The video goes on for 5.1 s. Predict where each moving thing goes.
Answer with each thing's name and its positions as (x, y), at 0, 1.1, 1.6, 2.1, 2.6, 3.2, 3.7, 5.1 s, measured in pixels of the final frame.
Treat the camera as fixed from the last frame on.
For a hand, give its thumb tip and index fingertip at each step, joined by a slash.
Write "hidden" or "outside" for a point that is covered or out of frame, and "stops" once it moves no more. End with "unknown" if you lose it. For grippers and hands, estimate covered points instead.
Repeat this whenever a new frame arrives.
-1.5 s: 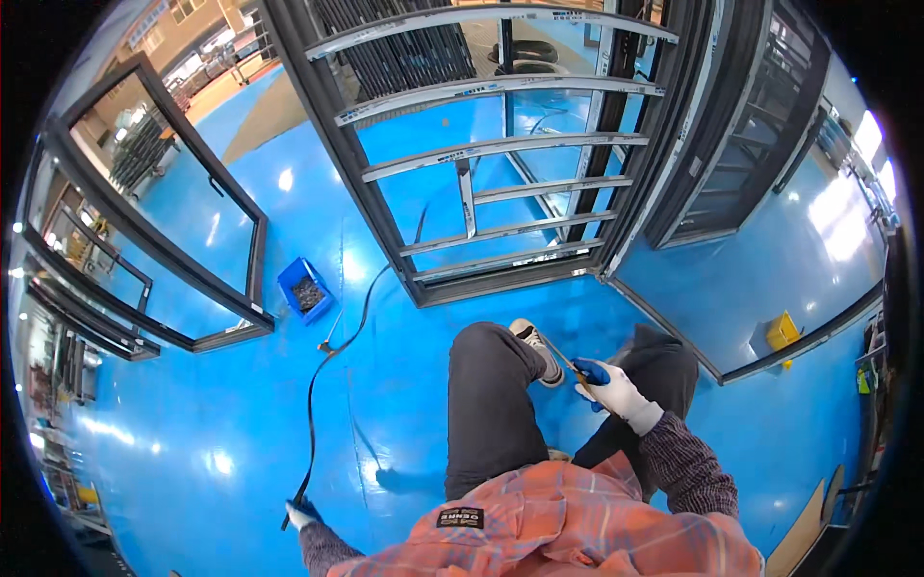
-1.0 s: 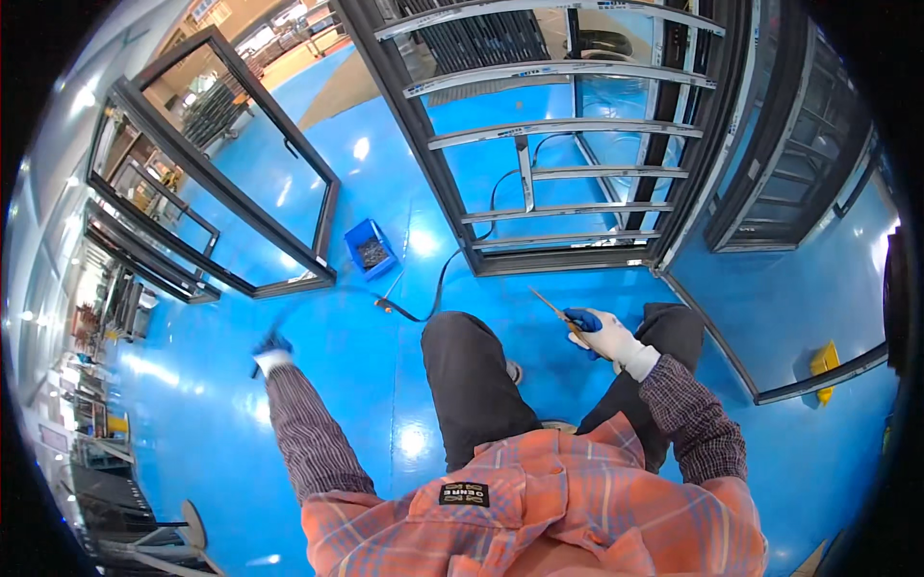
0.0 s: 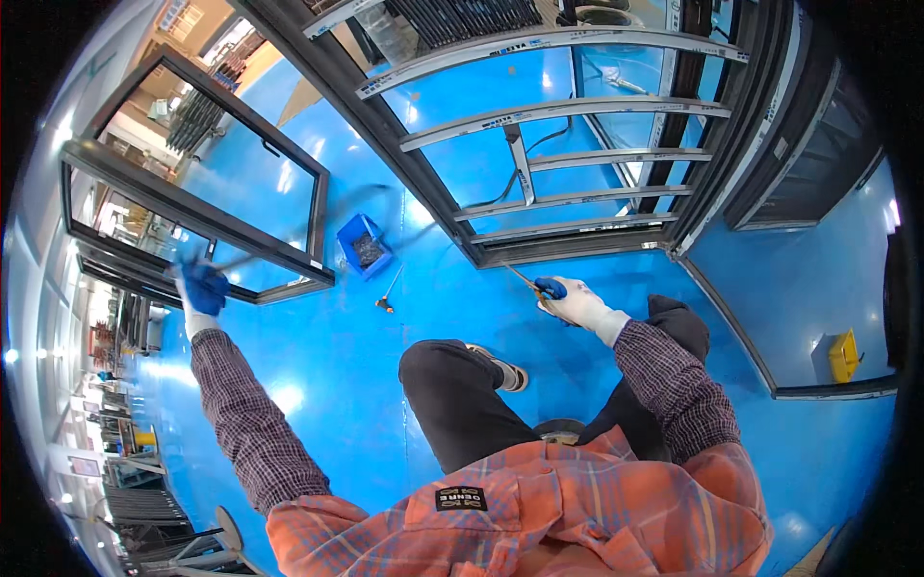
long black rubber strip: (361, 190) (370, 203) (395, 257) (383, 294) (376, 216) (406, 266) (431, 217) (416, 256)
scissors with brass-colored handles: (537, 290) (529, 300) (538, 304) (544, 305) (540, 306) (543, 308) (554, 254) (559, 245)
left hand: (181, 271)/(191, 268) (219, 260)/(222, 272) (229, 251)/(233, 259) (255, 298)/(256, 305) (119, 200)/(128, 186) (212, 208)/(213, 202) (405, 212)/(393, 197) (518, 238)/(523, 226)
right hand: (540, 302)/(540, 297) (539, 313)/(542, 294) (545, 318)/(545, 294) (548, 322)/(548, 298) (547, 324)/(547, 301) (551, 325)/(547, 300) (546, 275)/(550, 243) (552, 251)/(559, 240)

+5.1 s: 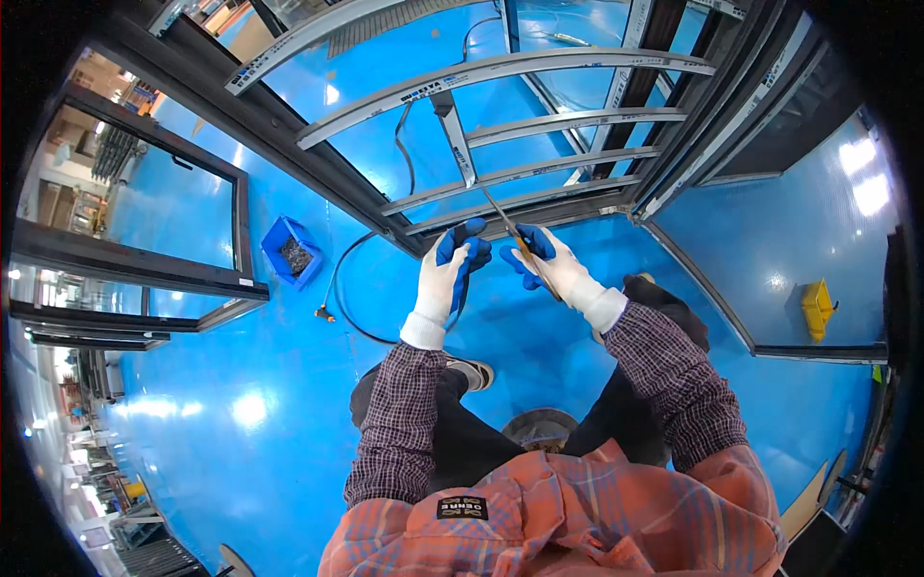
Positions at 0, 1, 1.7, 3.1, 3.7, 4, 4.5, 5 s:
long black rubber strip: (338, 288) (324, 294) (326, 294) (332, 286) (328, 283) (327, 282) (371, 265) (478, 298)
scissors with brass-colored handles: (521, 244) (503, 263) (509, 250) (509, 250) (503, 266) (502, 269) (511, 250) (549, 214)
left hand: (468, 243)/(473, 225) (436, 253)/(436, 231) (432, 252)/(431, 235) (443, 256)/(438, 242) (435, 256)/(434, 239) (440, 257)/(435, 238) (473, 236)/(475, 226) (445, 109)/(439, 101)
right hand: (514, 254)/(520, 236) (510, 301)/(515, 252) (509, 292)/(517, 240) (510, 289)/(522, 237) (509, 304)/(512, 255) (508, 304)/(513, 263) (508, 278)/(515, 242) (538, 234)/(548, 201)

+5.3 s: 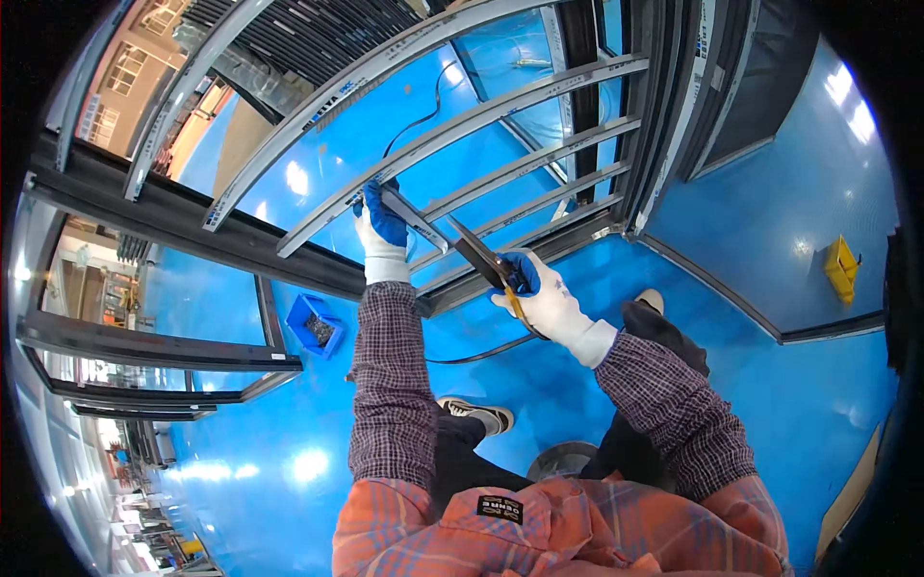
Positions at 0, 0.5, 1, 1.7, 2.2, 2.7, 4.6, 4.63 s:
long black rubber strip: (462, 361) (476, 358) (478, 366) (484, 372) (478, 373) (487, 335) (451, 383) (451, 385)
scissors with brass-colored handles: (504, 278) (513, 278) (524, 265) (536, 258) (551, 250) (554, 242) (500, 341) (500, 343)
left hand: (375, 185)/(380, 180) (367, 186)/(389, 185) (383, 222)/(376, 216) (444, 224)/(441, 210) (418, 273)/(405, 255) (446, 244)/(437, 245) (408, 332)/(402, 313) (408, 333)/(402, 315)
right hand: (497, 296)/(505, 262) (503, 299)/(513, 262) (510, 287)/(523, 253) (526, 278)/(539, 243) (547, 270)/(563, 237) (540, 272)/(556, 237) (492, 361)/(498, 336) (491, 361)/(498, 336)

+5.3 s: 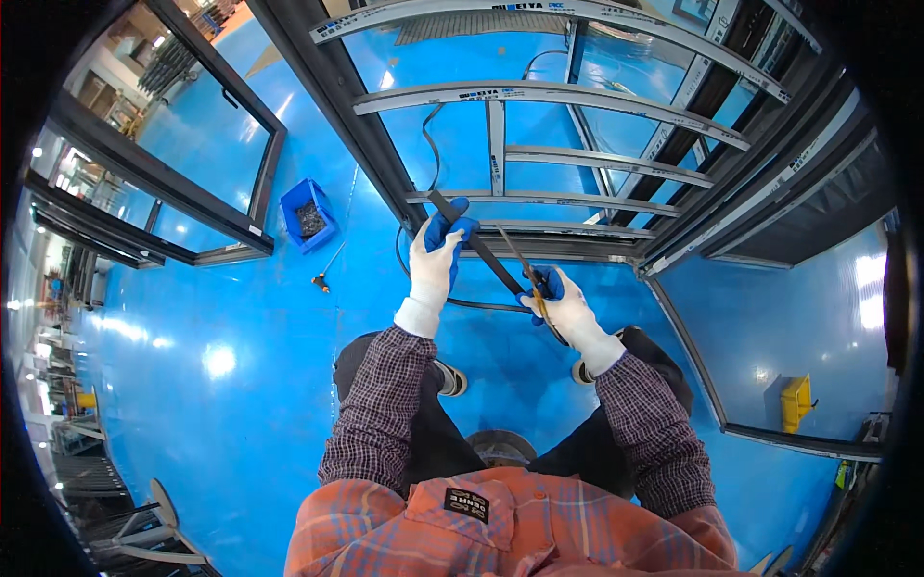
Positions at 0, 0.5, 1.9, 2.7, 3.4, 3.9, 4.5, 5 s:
long black rubber strip: (474, 304) (474, 303) (325, 298) (387, 342) (420, 355) (522, 349) (532, 297) (522, 317)
scissors with brass-colored handles: (536, 288) (537, 288) (537, 273) (537, 290) (530, 388) stops
left hand: (462, 229)/(457, 208) (483, 243)/(485, 234) (103, 254)/(122, 258) (156, 243)/(168, 244) (299, 98)/(291, 102) (304, 153)/(323, 141) (474, 272)/(473, 276) (450, 256)/(450, 261)
right hand: (523, 299)/(537, 280) (523, 301)/(535, 278) (549, 304)/(557, 281) (554, 324)/(562, 300) (516, 356)/(530, 322) (577, 311)/(567, 299) (618, 279)/(622, 284) (573, 246)/(581, 248)

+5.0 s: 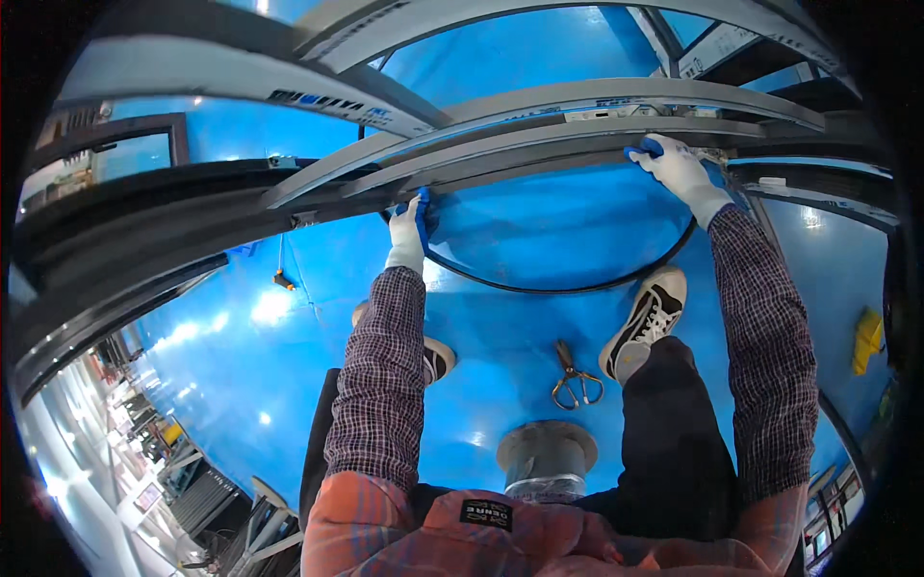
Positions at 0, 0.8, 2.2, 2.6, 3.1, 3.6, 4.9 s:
long black rubber strip: (556, 291) (547, 293) (552, 299) (554, 298) (534, 297) (548, 302) (537, 314)
left hand: (417, 194)/(420, 197) (465, 218)/(434, 186) (440, 225)/(406, 191) (481, 214)/(437, 181) (549, 216)/(525, 166) (535, 210)/(517, 170) (460, 218)/(429, 197)
right hand: (636, 153)/(648, 148) (627, 145)/(641, 145) (626, 154)/(638, 146) (621, 151)/(624, 139) (578, 158)/(579, 141) (573, 154)/(572, 147) (548, 159)/(550, 146)

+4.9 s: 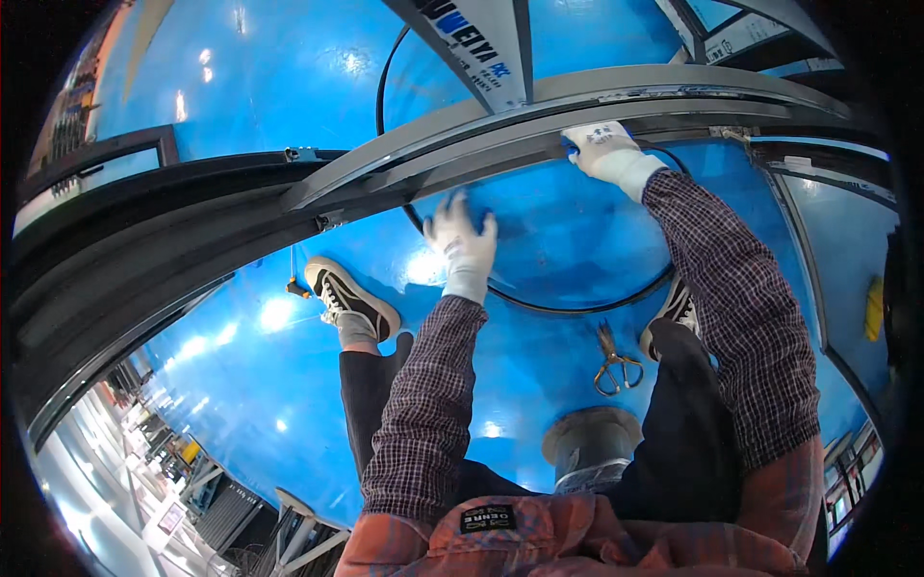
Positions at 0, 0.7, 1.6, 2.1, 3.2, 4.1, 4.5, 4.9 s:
long black rubber strip: (570, 310) (565, 309) (610, 281) (602, 269) (627, 282) (620, 283) (613, 280) (621, 284)
left hand: (483, 218)/(449, 199) (418, 193)/(384, 204) (516, 241)/(520, 238) (634, 287)/(629, 277) (563, 195)/(554, 148) (580, 184)/(564, 147) (582, 187)/(559, 147) (621, 182)/(586, 138)
right hand: (570, 152)/(569, 139) (561, 161)/(556, 149) (665, 292)/(659, 271) (722, 223)/(730, 202) (708, 137)/(709, 129) (704, 133)/(707, 133) (699, 127)/(699, 131) (692, 128)/(692, 131)

